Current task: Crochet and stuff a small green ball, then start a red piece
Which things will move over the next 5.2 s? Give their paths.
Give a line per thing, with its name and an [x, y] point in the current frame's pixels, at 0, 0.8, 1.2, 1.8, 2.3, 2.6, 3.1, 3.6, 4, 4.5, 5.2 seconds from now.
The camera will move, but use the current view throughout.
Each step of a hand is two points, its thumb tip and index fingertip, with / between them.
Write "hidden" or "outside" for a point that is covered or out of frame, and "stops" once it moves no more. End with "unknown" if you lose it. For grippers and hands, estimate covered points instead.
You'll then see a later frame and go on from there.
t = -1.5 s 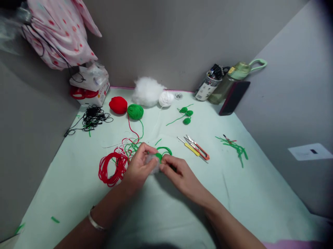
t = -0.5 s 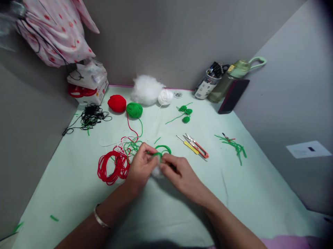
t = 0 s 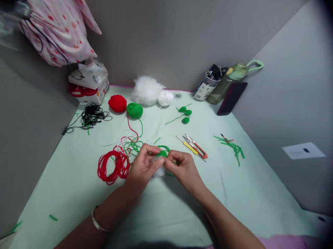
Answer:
small green crochet ball piece: [162, 154] [167, 152] [160, 157] [162, 155] [158, 157] [164, 153] [155, 154] [157, 156] [163, 154] [161, 155] [159, 155]
small wad of white stuffing: [159, 170] [162, 162] [155, 163] [162, 168] [156, 168] [161, 161] [150, 161] [154, 165] [158, 159] [154, 162] [152, 159]
left hand: [163, 157]/[158, 154] [162, 153]/[160, 153] [163, 158]/[156, 155] [163, 158]/[157, 156] [158, 158]/[152, 158] [166, 160]/[157, 156] [156, 155]/[151, 153] [156, 156]/[150, 156] [164, 158]/[158, 155] [162, 163]/[158, 157] [162, 158]/[152, 154]
right hand: [163, 159]/[175, 167] [164, 156]/[176, 168] [160, 166]/[170, 176] [162, 159]/[175, 169] [160, 164]/[169, 172] [165, 154]/[174, 166] [159, 161]/[161, 170] [160, 162]/[161, 165] [164, 158]/[169, 167] [158, 160]/[170, 167] [159, 159]/[168, 170]

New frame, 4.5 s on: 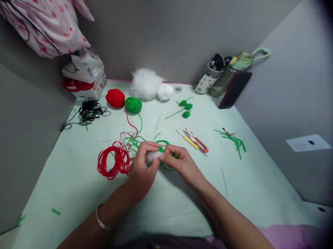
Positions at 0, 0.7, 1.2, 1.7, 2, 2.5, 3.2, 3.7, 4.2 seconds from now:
small green crochet ball piece: [161, 149] [158, 150] [159, 148] [157, 149] [163, 147] [157, 147] [155, 149] [153, 149] [152, 148]
small wad of white stuffing: [153, 156] [151, 154] [159, 158] [157, 158] [163, 154] [157, 154] [155, 155] [150, 155] [148, 152]
left hand: [161, 158]/[157, 151] [161, 153]/[151, 149] [160, 151]/[158, 145] [161, 151]/[158, 147] [163, 155]/[163, 143] [160, 151]/[159, 145] [159, 150]/[160, 145] [156, 150]/[157, 145] [153, 146]/[154, 146]
right hand: [158, 154]/[169, 162] [158, 154]/[167, 164] [161, 152]/[171, 162] [159, 151]/[169, 163] [165, 148]/[174, 158] [159, 154]/[164, 164] [156, 159]/[164, 166] [154, 160]/[159, 169] [151, 160]/[150, 170]

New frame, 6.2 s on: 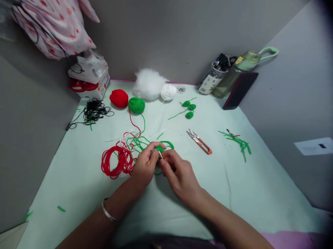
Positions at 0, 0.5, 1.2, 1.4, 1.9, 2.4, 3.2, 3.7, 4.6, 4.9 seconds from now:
small green crochet ball piece: [159, 149] [150, 142] [161, 149] [165, 149] [159, 152] [162, 151] [160, 149] [157, 149] [164, 149] [165, 146]
small wad of white stuffing: [156, 154] [148, 148] [161, 156] [164, 157] [155, 159] [162, 158] [158, 155] [159, 158] [159, 155] [164, 152]
yellow-handled crochet hook: [165, 163] [178, 163] [180, 158] [183, 157] [169, 164] [181, 159] [183, 157] [188, 141] stops
left hand: [160, 150]/[165, 149] [151, 140]/[154, 139] [163, 150]/[161, 145] [166, 152]/[163, 147] [159, 151]/[157, 150] [167, 153]/[161, 150] [164, 150]/[158, 144] [161, 149]/[153, 145] [167, 157]/[165, 144] [165, 149]/[165, 141]
right hand: [161, 160]/[160, 162] [168, 161]/[165, 166] [162, 153]/[170, 161] [165, 152]/[174, 160] [160, 163]/[164, 168] [165, 156]/[171, 164] [171, 150]/[167, 143] [164, 155]/[163, 152] [164, 152]/[172, 163] [165, 146]/[171, 163]

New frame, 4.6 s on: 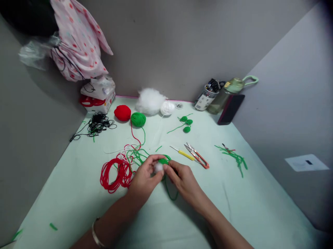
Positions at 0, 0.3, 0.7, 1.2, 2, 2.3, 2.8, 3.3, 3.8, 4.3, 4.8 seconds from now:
small green crochet ball piece: [163, 162] [165, 159] [155, 159] [155, 161] [156, 158] [157, 160] [156, 160] [155, 157] [155, 158] [153, 159] [152, 158]
small wad of white stuffing: [159, 168] [163, 165] [156, 165] [154, 167] [155, 164] [154, 165] [154, 166] [153, 163] [155, 164] [151, 165] [149, 162]
yellow-handled crochet hook: [186, 156] [186, 156] [186, 156] [183, 155] [178, 184] [167, 179] [174, 187] [179, 188] [177, 188] [172, 189] [188, 169]
left hand: [166, 170]/[164, 158] [164, 162]/[165, 154] [158, 160]/[160, 155] [158, 164]/[159, 156] [158, 161]/[158, 151] [158, 162]/[162, 159] [156, 161]/[161, 156] [155, 159]/[158, 154] [157, 160]/[158, 155] [155, 159]/[156, 158] [155, 155]/[156, 155]
right hand: [163, 165]/[171, 177] [165, 159]/[170, 176] [163, 163]/[162, 173] [183, 155]/[180, 157] [163, 168]/[159, 175] [160, 176]/[156, 181] [162, 176]/[156, 185] [164, 171]/[157, 178] [164, 170]/[159, 178] [158, 179]/[151, 190] [181, 157]/[181, 146]

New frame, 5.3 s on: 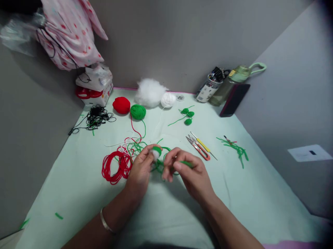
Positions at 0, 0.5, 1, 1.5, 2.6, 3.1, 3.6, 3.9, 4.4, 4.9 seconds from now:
small green crochet ball piece: [157, 151] [162, 154] [163, 154] [162, 155] [158, 155] [161, 156] [163, 156] [162, 156] [165, 156] [161, 158]
small wad of white stuffing: [154, 155] [161, 159] [162, 162] [163, 163] [159, 161] [161, 163] [163, 163] [160, 161] [164, 162] hidden
left hand: [159, 149]/[160, 149] [163, 155]/[163, 150] [165, 156]/[162, 151] [163, 154]/[159, 153] [162, 154]/[160, 150] [164, 155]/[161, 152] [167, 158]/[163, 153] [167, 157]/[162, 153] [169, 161]/[167, 153] [165, 157]/[161, 155]
right hand: [171, 158]/[175, 168] [160, 157]/[172, 170] [162, 160]/[169, 169] [164, 159]/[172, 171] [169, 160]/[172, 157] [163, 160]/[167, 167] [165, 159]/[171, 168] [163, 162]/[167, 173] [163, 157]/[172, 168] [162, 166]/[163, 174]

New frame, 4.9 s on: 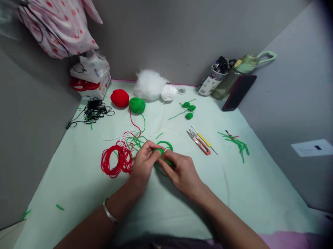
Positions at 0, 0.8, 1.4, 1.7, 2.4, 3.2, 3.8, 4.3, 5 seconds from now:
small green crochet ball piece: [160, 152] [159, 152] [161, 152] [159, 152] [162, 150] [157, 150] [154, 143] [154, 149] [161, 152]
left hand: [163, 151]/[160, 149] [163, 152]/[158, 150] [166, 153]/[160, 150] [163, 154]/[159, 149] [167, 155]/[166, 146] [165, 150]/[161, 147] [158, 142]/[156, 138] [161, 148]/[159, 145] [166, 153]/[165, 148]
right hand: [161, 160]/[162, 168] [161, 161]/[162, 168] [164, 156]/[165, 163] [160, 161]/[160, 167] [162, 152]/[165, 163] [161, 159]/[157, 167] [160, 156]/[157, 159] [167, 147]/[164, 146] [202, 136]/[198, 133]

